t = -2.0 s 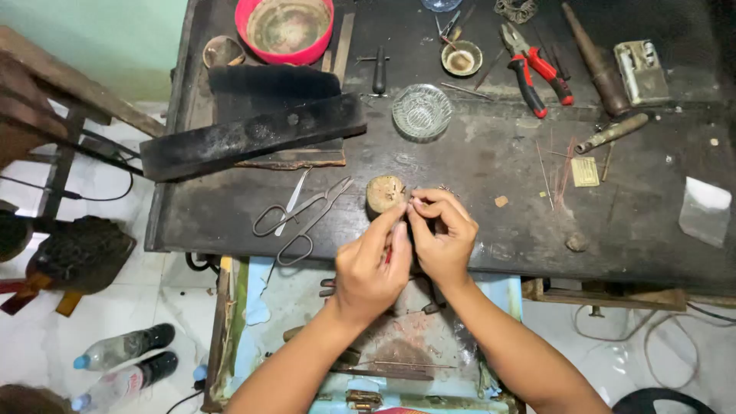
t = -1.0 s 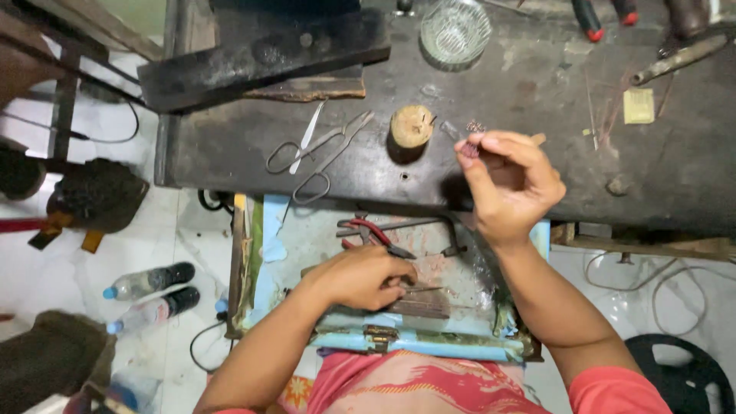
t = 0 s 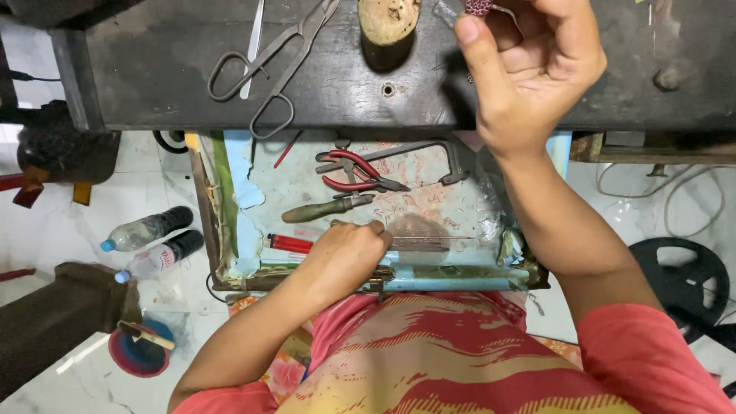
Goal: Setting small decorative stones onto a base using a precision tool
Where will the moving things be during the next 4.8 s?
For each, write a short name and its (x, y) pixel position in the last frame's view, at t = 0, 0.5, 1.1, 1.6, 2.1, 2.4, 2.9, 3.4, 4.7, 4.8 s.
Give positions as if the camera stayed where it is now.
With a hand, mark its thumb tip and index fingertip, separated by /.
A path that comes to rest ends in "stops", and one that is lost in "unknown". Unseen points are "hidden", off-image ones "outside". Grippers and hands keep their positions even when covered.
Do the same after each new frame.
small jewelry piece with purple stones: (477, 7) outside (442, 23) (448, 13) (439, 16) (439, 18) (437, 22) (455, 1) hidden hidden
metal shears with loop handles: (282, 58) (282, 58) (294, 44) (294, 39) (288, 51) (285, 53) (287, 53) (279, 57) (382, 190) (381, 199)
left hand: (361, 249)/(372, 251) (410, 221)/(395, 217) (296, 77)/(273, 42) (280, 73)/(275, 47) (274, 88)/(266, 55) (278, 89)/(259, 52) (281, 89)/(266, 57) (276, 94)/(257, 66) (377, 194)/(376, 171) (377, 179)/(382, 159)
right hand: (471, 19)/outside (480, 3)/outside (428, 42)/(449, 8) (438, 32)/outside (429, 34)/(443, 3) (427, 34)/(444, 3) (427, 36)/(443, 8) (449, 23)/outside outside outside

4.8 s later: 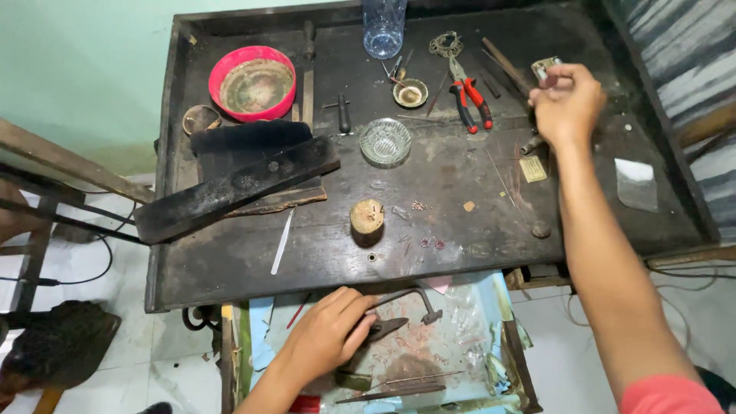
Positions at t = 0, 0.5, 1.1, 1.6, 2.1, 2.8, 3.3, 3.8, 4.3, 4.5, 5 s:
small jewelry piece with purple stones: hidden (464, 209) (447, 222) (451, 226) (417, 237) (420, 224) (391, 239) (390, 237) (386, 242) (384, 243) (370, 258)
metal shears with loop handles: (379, 329) (381, 331) (352, 320) (334, 315) (297, 349) stops
thin metal file with red handle: hidden (382, 196) (384, 209) (388, 214) (351, 255) (336, 216) (287, 211) (294, 224) (297, 223) (299, 215) (316, 197)
small red-handled cutting pliers: (362, 321) (362, 321) (362, 321) (352, 329) (344, 325) stops
left hand: (374, 318)/(376, 304) (376, 337)/(365, 325) (350, 339)/(340, 320) (332, 340)/(320, 326) (352, 286)/(340, 241) (324, 263)/(341, 207) (308, 226)/(323, 216) (337, 234)/(333, 216) (337, 235)/(332, 222) (335, 231)/(331, 217) (345, 227)/(343, 215)
right hand: (535, 92)/(547, 74) (440, 221)/(460, 202) (429, 228)/(446, 211) (432, 233)/(450, 215) (398, 254)/(411, 226) (425, 234)/(423, 215) (397, 247)/(394, 233) (390, 247)/(395, 229) (384, 251)/(394, 235) (382, 251)/(392, 235) (367, 262)/(377, 253)

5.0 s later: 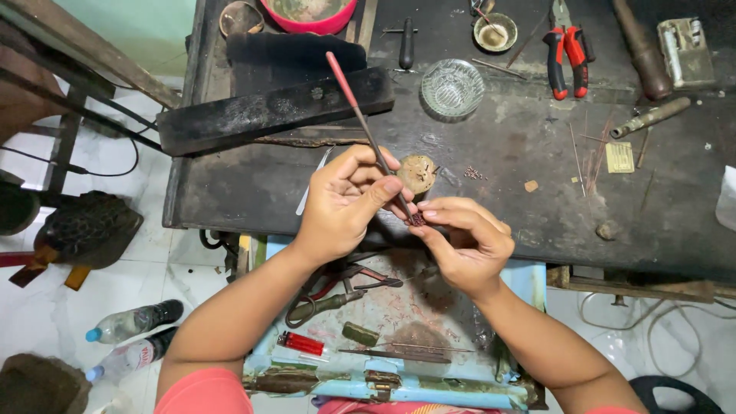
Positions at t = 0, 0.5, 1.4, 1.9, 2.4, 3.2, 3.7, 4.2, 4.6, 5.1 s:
left hand: (398, 179)/(397, 164) (400, 179)/(396, 166) (409, 195)/(397, 179) (406, 195)/(394, 182) (406, 193)/(399, 179) (404, 189)/(402, 167) (396, 181)/(390, 159) (406, 189)/(397, 166) (405, 193)/(391, 177) (405, 189)/(390, 180)

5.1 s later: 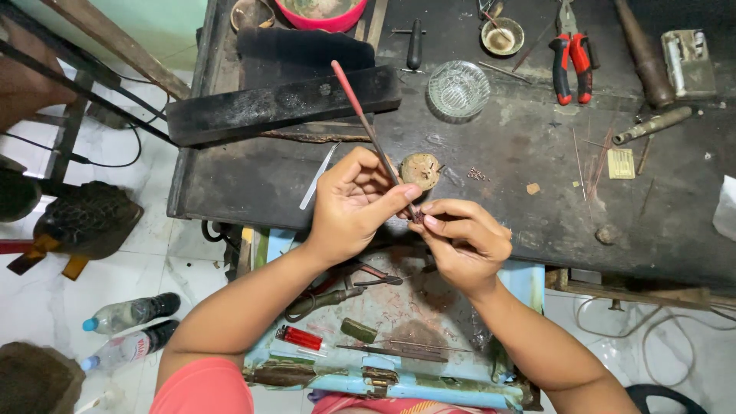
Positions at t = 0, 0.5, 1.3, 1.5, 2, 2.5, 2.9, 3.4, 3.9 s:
left hand: (410, 187)/(396, 178) (399, 173)/(398, 158) (406, 178)/(404, 161) (409, 183)/(406, 166) (409, 183)/(407, 167) (409, 180)/(407, 169) (407, 180)/(405, 169) (402, 178)/(401, 164) (407, 181)/(405, 166)

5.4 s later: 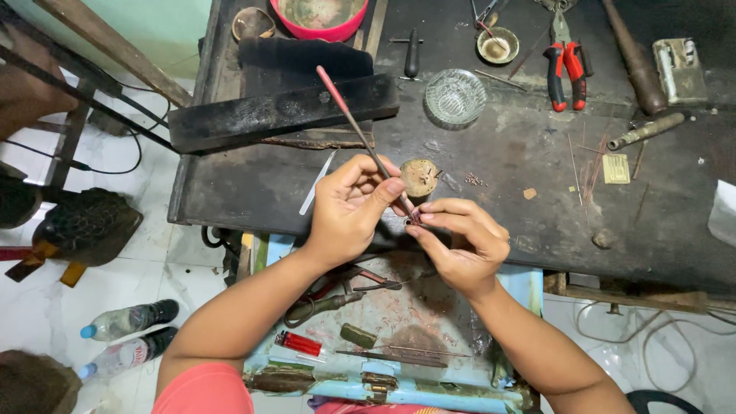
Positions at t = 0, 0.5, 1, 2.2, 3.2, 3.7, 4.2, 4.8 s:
thin metal file with red handle: (365, 140) (379, 140) (386, 141) (381, 141) (366, 139) (372, 139) (375, 140) (368, 140)
left hand: (400, 179)/(401, 172) (410, 188)/(410, 176) (415, 196)/(413, 182) (414, 194)/(410, 185) (402, 180)/(405, 175) (407, 184)/(410, 179) (412, 189)/(410, 187) (403, 183)/(409, 178)

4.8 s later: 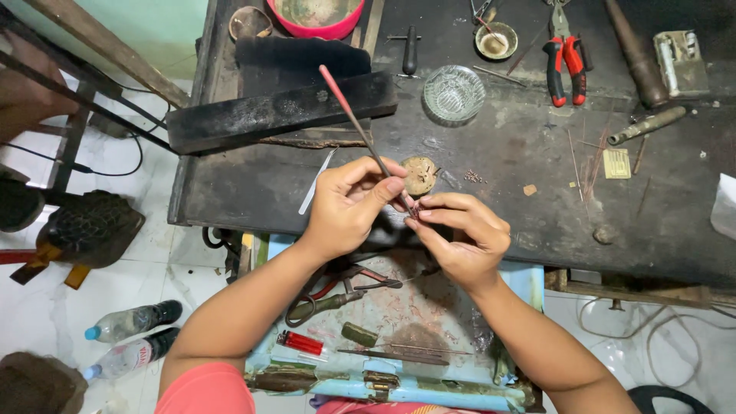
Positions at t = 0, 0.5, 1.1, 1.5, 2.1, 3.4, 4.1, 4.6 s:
left hand: (401, 180)/(407, 175) (397, 177)/(403, 170) (403, 181)/(407, 175) (408, 186)/(408, 181) (410, 189)/(406, 186) (402, 178)/(400, 182) (406, 182)/(402, 184) (409, 186)/(402, 190)

